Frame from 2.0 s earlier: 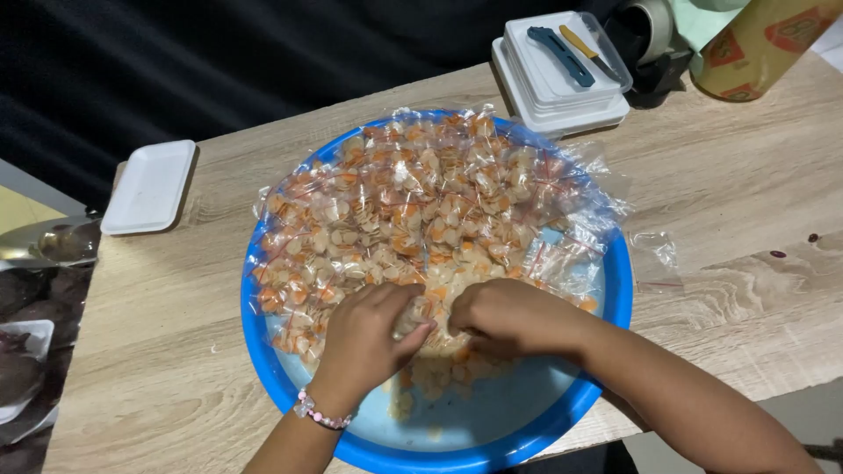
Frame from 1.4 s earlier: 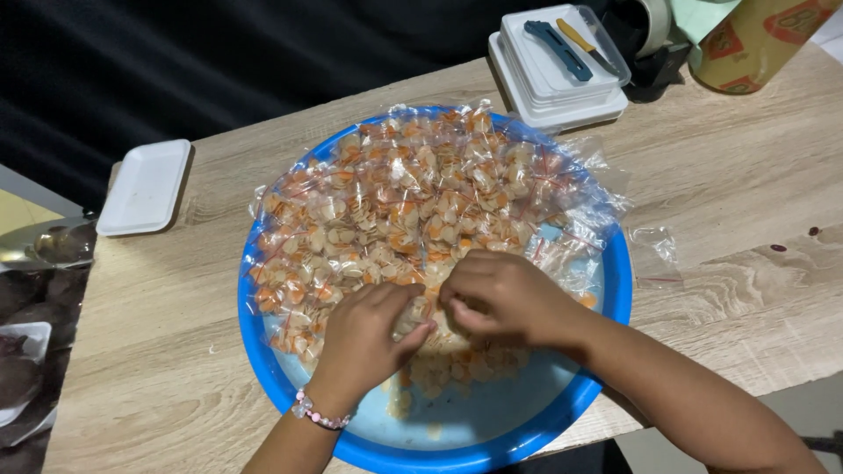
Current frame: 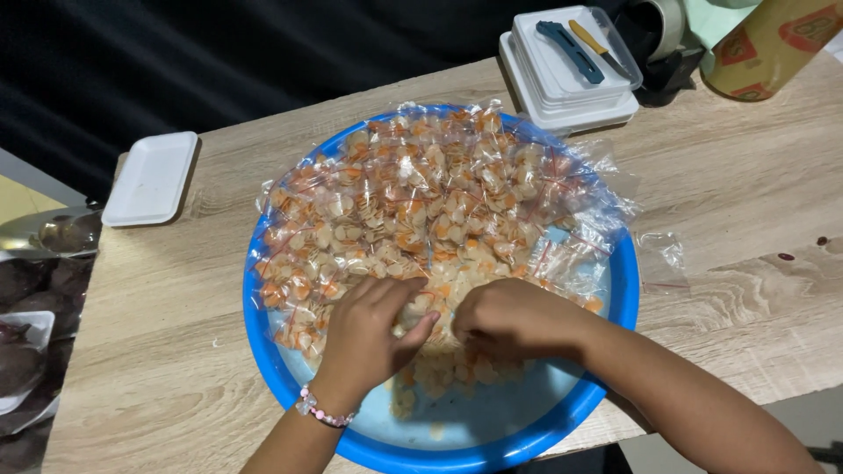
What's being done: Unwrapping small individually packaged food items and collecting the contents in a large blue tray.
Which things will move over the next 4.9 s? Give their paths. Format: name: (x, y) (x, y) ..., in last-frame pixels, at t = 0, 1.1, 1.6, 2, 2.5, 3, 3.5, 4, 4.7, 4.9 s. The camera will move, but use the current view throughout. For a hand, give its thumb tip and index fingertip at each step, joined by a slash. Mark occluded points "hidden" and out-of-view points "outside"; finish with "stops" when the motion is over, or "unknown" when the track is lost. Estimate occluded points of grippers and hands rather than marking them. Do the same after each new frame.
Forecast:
small clear zip bag of cracker chips: (415, 312) (424, 325) (415, 307) (414, 305) (422, 313) (428, 326) (425, 323) (437, 309) (439, 318) (437, 311)
left hand: (435, 316)/(426, 285) (454, 344)/(449, 305) (433, 313)/(424, 280) (433, 315)/(425, 279) (442, 328)/(436, 282) (449, 340)/(447, 295) (451, 345)/(446, 287) (448, 349)/(444, 283) (444, 334)/(444, 308) (440, 327)/(434, 303)
right hand: (472, 342)/(492, 353) (453, 335)/(435, 327) (473, 319)/(450, 323) (473, 360)/(473, 357) (455, 305)/(443, 305) (451, 321)/(435, 320) (443, 321)/(439, 323) (456, 301)/(452, 303) (444, 315)/(447, 312) (451, 303)/(446, 304)

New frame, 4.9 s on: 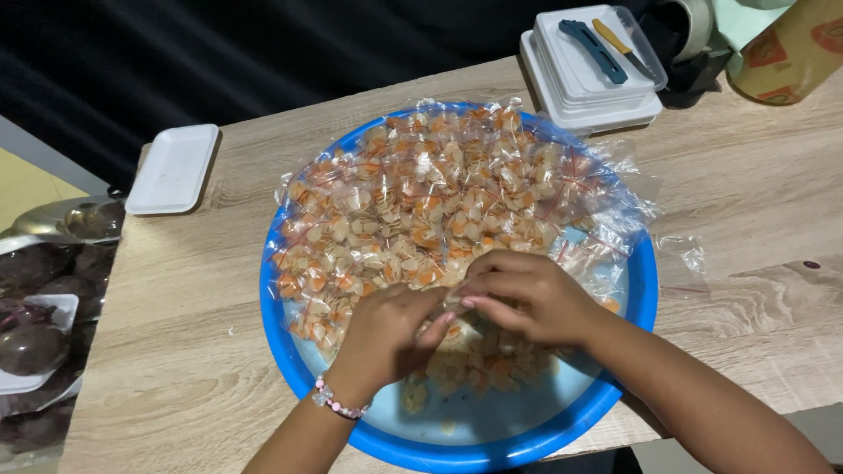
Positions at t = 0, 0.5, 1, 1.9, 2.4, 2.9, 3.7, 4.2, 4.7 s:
small clear zip bag of cracker chips: (452, 307) (452, 293) (451, 298) (445, 310) (443, 316) (435, 306) (436, 307) (432, 304) (438, 319)
left hand: (453, 323)/(449, 299) (444, 307)/(438, 305) (448, 315)/(436, 298) (457, 326)/(451, 306) (463, 338)/(455, 304) (450, 317)/(443, 299) (446, 315)/(448, 295) (443, 318)/(442, 294) (457, 327)/(452, 306)
right hand: (467, 298)/(461, 299) (471, 286)/(465, 288) (470, 291)/(462, 290) (463, 321)/(462, 308) (462, 325)/(446, 316) (464, 310)/(450, 301) (485, 343)/(478, 330) (471, 301)/(468, 300) (460, 317)/(456, 310)

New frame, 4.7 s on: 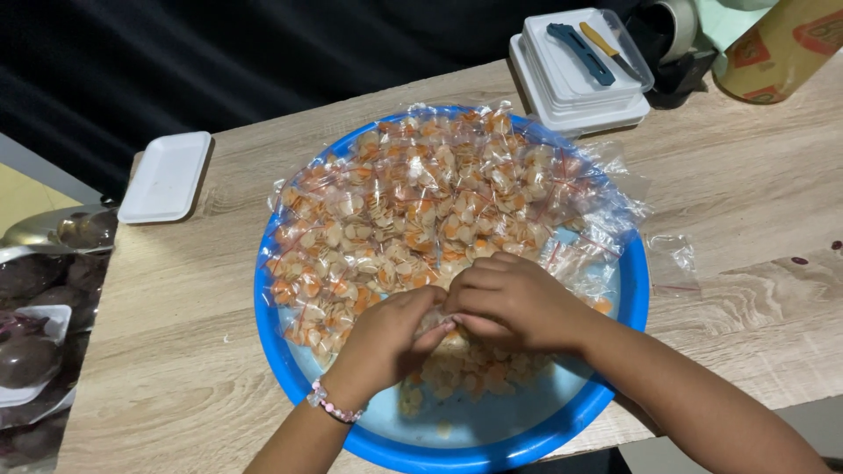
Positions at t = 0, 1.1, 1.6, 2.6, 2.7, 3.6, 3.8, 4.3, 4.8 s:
small clear zip bag of cracker chips: (433, 323) (434, 324) (439, 332) (439, 319) (432, 312) (430, 310) (431, 317) (451, 327) (445, 337)
left hand: (452, 330)/(447, 309) (463, 350)/(437, 313) (466, 352)/(439, 322) (456, 338)/(435, 304) (452, 330)/(430, 298) (453, 326)/(430, 294) (458, 334)/(435, 305) (467, 360)/(450, 322) (475, 364)/(451, 324)
right hand: (455, 320)/(451, 313) (463, 319)/(458, 313) (456, 333)/(440, 323) (462, 302)/(462, 299) (468, 308)/(461, 296) (462, 320)/(461, 328) (459, 301)/(444, 301) (458, 315)/(444, 315) (458, 328)/(442, 331)

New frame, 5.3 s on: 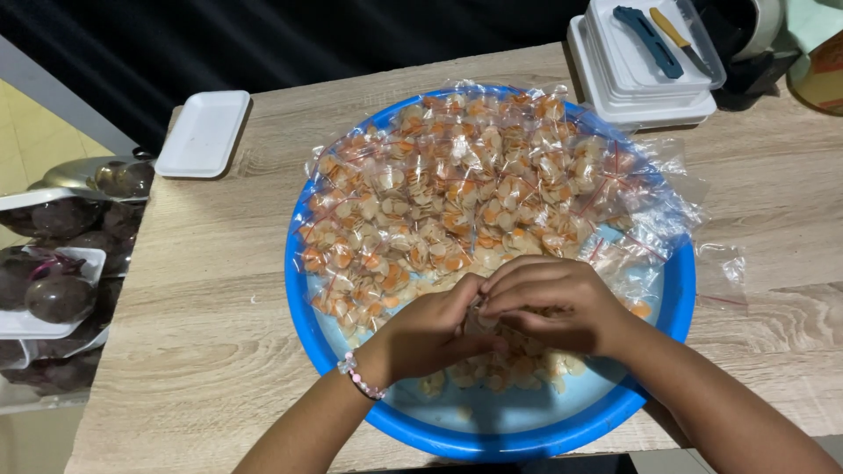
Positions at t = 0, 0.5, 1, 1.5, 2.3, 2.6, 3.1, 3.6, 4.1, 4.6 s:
small clear zip bag of cracker chips: (481, 319) (477, 320) (476, 315) (463, 292) (448, 282) (449, 281) (452, 281) (456, 287) (473, 304) (464, 291)
left hand: (506, 346)/(485, 305) (501, 342)/(483, 305) (502, 343)/(483, 307) (489, 316)/(471, 282) (477, 292)/(453, 264) (478, 299)/(451, 269) (477, 296)/(452, 268) (483, 302)/(460, 272) (494, 329)/(476, 289) (487, 309)/(461, 271)
right hand: (501, 310)/(483, 312) (494, 324)/(479, 317) (511, 319)/(481, 317) (517, 280)/(504, 285) (488, 346)/(489, 332) (486, 320)/(490, 317) (494, 323)/(488, 324) (494, 327)/(484, 325) (484, 308)/(472, 304) (494, 298)/(482, 295)

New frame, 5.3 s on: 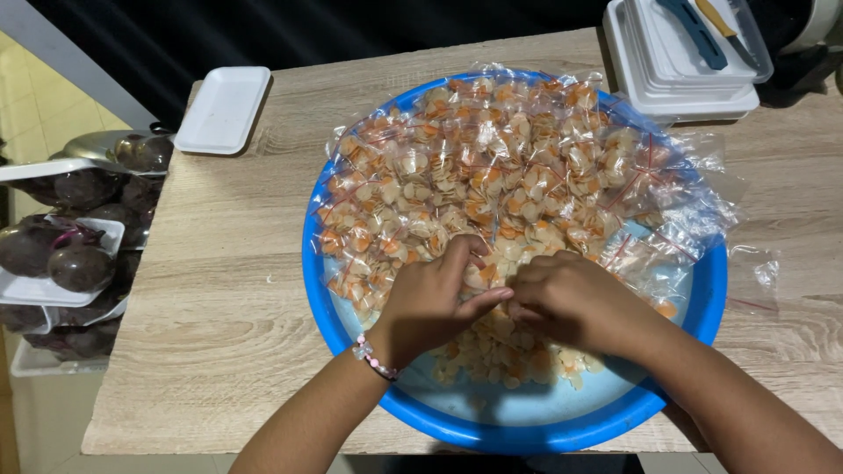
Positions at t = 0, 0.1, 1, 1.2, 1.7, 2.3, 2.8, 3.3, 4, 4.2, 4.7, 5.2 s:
small clear zip bag of cracker chips: (482, 274) (482, 274) (491, 292) (492, 292) (491, 288) (535, 195) (521, 136) (566, 127) stops
left hand: (504, 292)/(478, 254) (504, 292)/(478, 255) (510, 312)/(495, 272) (517, 317)/(498, 271) (512, 317)/(499, 243) (504, 307)/(496, 253) (505, 309)/(499, 260) (507, 317)/(504, 275) (500, 302)/(499, 267) (490, 292)/(496, 284) (496, 295)/(487, 292) (504, 317)/(513, 265)
right hand: (521, 322)/(518, 315) (511, 303)/(512, 303) (509, 308)/(500, 301) (511, 300)/(501, 297) (514, 304)/(503, 286) (579, 178)/(582, 164) (538, 105)/(533, 104) (622, 192)/(605, 165) (509, 280)/(508, 273) (505, 286)/(501, 278) (512, 297)/(505, 275) (522, 293)/(502, 286)

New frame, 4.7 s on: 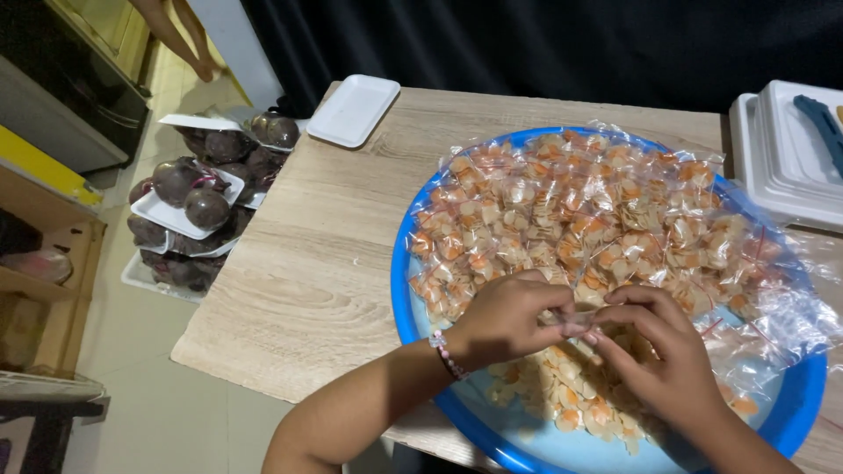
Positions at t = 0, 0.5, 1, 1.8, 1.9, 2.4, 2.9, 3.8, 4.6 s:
small empty clear zip bag: (570, 325) (569, 326) (565, 325) (560, 297) (549, 282) (544, 273) (553, 286) (559, 289) (561, 292)
left hand: (582, 330)/(570, 326) (594, 349)/(606, 307) (593, 353)/(598, 325) (589, 320)/(582, 287) (579, 294)/(570, 265) (566, 276)/(559, 253) (584, 303)/(570, 265) (587, 314)/(574, 266) (589, 320)/(578, 271)
right hand: (594, 338)/(593, 315) (606, 337)/(587, 325) (606, 340)/(591, 324) (616, 333)/(616, 312) (599, 340)/(580, 322) (548, 389)/(524, 349) (577, 357)/(571, 353) stops

